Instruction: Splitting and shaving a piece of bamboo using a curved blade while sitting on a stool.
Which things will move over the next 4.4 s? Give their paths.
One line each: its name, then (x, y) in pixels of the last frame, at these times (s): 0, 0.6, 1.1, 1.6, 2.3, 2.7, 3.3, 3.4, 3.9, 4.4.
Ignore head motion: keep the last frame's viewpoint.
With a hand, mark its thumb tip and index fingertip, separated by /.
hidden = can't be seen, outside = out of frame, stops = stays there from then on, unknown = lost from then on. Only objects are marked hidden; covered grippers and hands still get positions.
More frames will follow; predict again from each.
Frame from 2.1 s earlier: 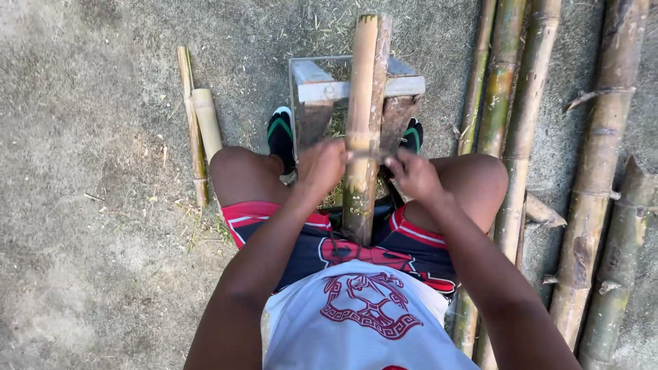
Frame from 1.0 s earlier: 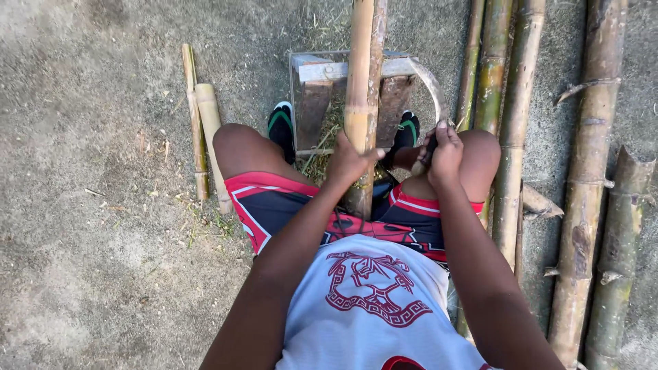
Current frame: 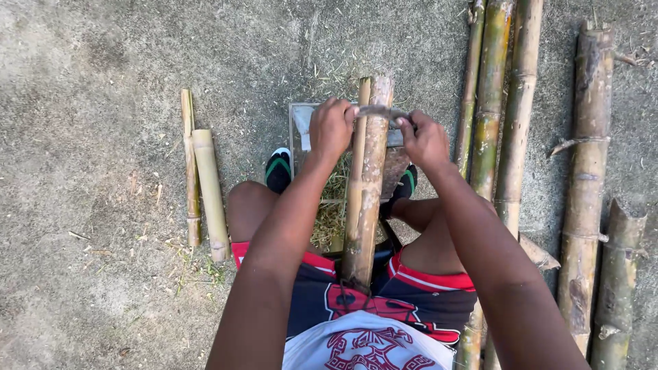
curved metal blade: (383, 111) (380, 111) (380, 155) (384, 79) (369, 208) (384, 95) (379, 112) (377, 133) (373, 141) (379, 94)
left hand: (353, 110)/(349, 107) (349, 107)/(347, 106) (350, 158)/(347, 163) (355, 76)/(351, 79) (337, 205)/(336, 208) (355, 90)/(354, 94) (349, 105)/(346, 108) (346, 126)/(342, 133) (346, 137)/(343, 137) (349, 91)/(348, 89)
right hand: (401, 119)/(407, 127) (397, 120)/(403, 132) (398, 157)/(402, 156) (400, 87)/(410, 101) (387, 210)/(396, 213) (403, 106)/(407, 117) (394, 122)/(406, 132) (393, 142)/(403, 150) (393, 146)/(399, 149) (399, 104)/(403, 119)

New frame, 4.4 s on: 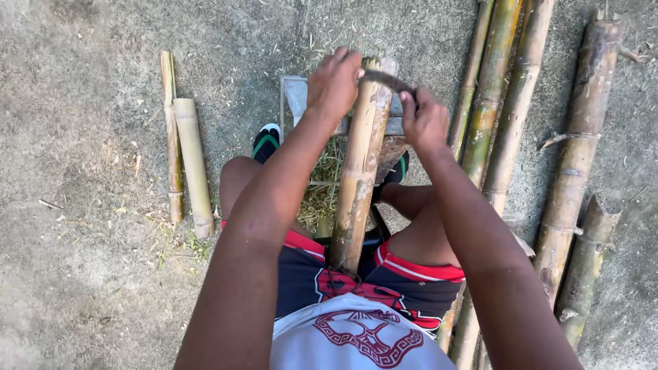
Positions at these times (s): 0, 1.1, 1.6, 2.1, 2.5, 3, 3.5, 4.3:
curved metal blade: (387, 79) (366, 184) (387, 86) (371, 182) (377, 140) (368, 181) (369, 172) (363, 185)
left hand: (355, 73)/(353, 71) (338, 173)/(333, 176) (357, 81)/(351, 79) (339, 176)/(337, 175) (347, 138)/(341, 139) (337, 176)/(335, 182) (342, 166)/(338, 165) (335, 180)/(331, 180)
right hand: (407, 92)/(410, 109) (388, 188)/(397, 193) (402, 100)/(413, 112) (386, 191)/(393, 195) (394, 150)/(399, 154) (388, 190)/(395, 196) (386, 181)/(395, 179) (381, 193)/(392, 197)

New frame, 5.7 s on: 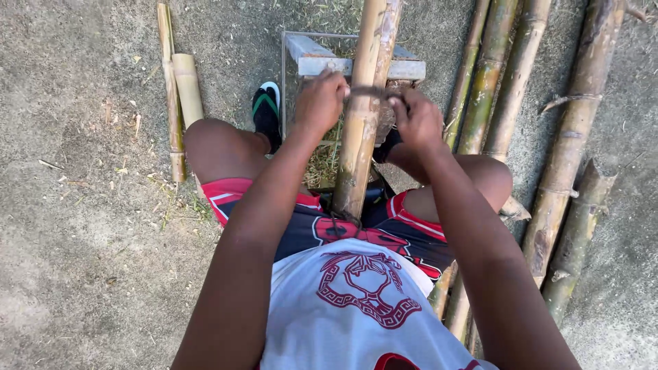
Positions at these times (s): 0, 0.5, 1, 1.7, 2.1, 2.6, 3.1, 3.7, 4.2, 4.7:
curved metal blade: (374, 91) (363, 154) (370, 124) (372, 122) (365, 172) (366, 128) (370, 121) (372, 147) (377, 109) (376, 114)
left hand: (342, 89)/(340, 91) (336, 157)/(333, 157) (338, 123)/(342, 117) (342, 118)/(341, 117) (338, 173)/(336, 175) (341, 124)/(335, 125) (343, 118)/(338, 119) (347, 146)/(344, 148) (349, 101)/(344, 105) (349, 104)/(351, 103)
right hand: (391, 101)/(399, 106) (380, 159)/(390, 162) (387, 134)/(395, 139) (387, 131)/(395, 138) (382, 177)/(390, 181) (385, 137)/(393, 140) (387, 132)/(394, 135) (387, 156)/(393, 160) (394, 118)/(394, 118) (388, 131)/(394, 138)

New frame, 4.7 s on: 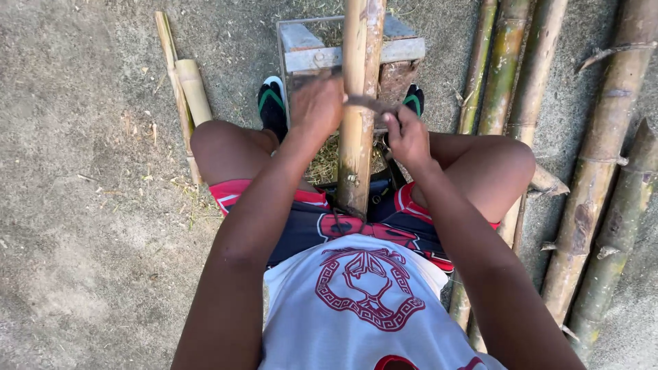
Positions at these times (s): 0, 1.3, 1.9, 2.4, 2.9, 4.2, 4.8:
curved metal blade: (370, 103) (374, 143) (375, 138) (371, 107) (373, 112) (375, 108) (386, 139)
left hand: (339, 96)/(341, 95) (351, 143)/(344, 140) (345, 133)/(345, 137) (341, 103)/(343, 98) (341, 107)/(347, 99) (343, 103)/(343, 107) (357, 144)/(354, 146)
right hand: (385, 119)/(394, 125) (391, 152)/(397, 156) (391, 145)/(397, 149) (386, 118)/(390, 121) (384, 127)/(383, 134) (389, 117)/(397, 121) (399, 145)/(403, 145)

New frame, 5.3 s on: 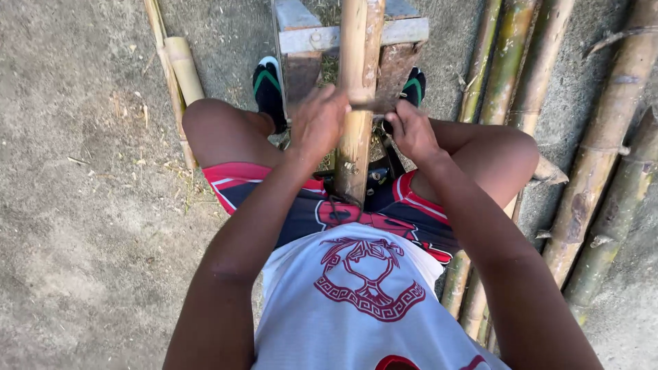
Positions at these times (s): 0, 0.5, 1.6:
curved metal blade: (372, 106) (373, 126) (368, 161)
left hand: (347, 108)/(341, 103) (344, 128)/(342, 127) (345, 163)/(341, 164)
right hand: (390, 115)/(398, 117) (389, 134)/(396, 134) (385, 164)/(390, 159)

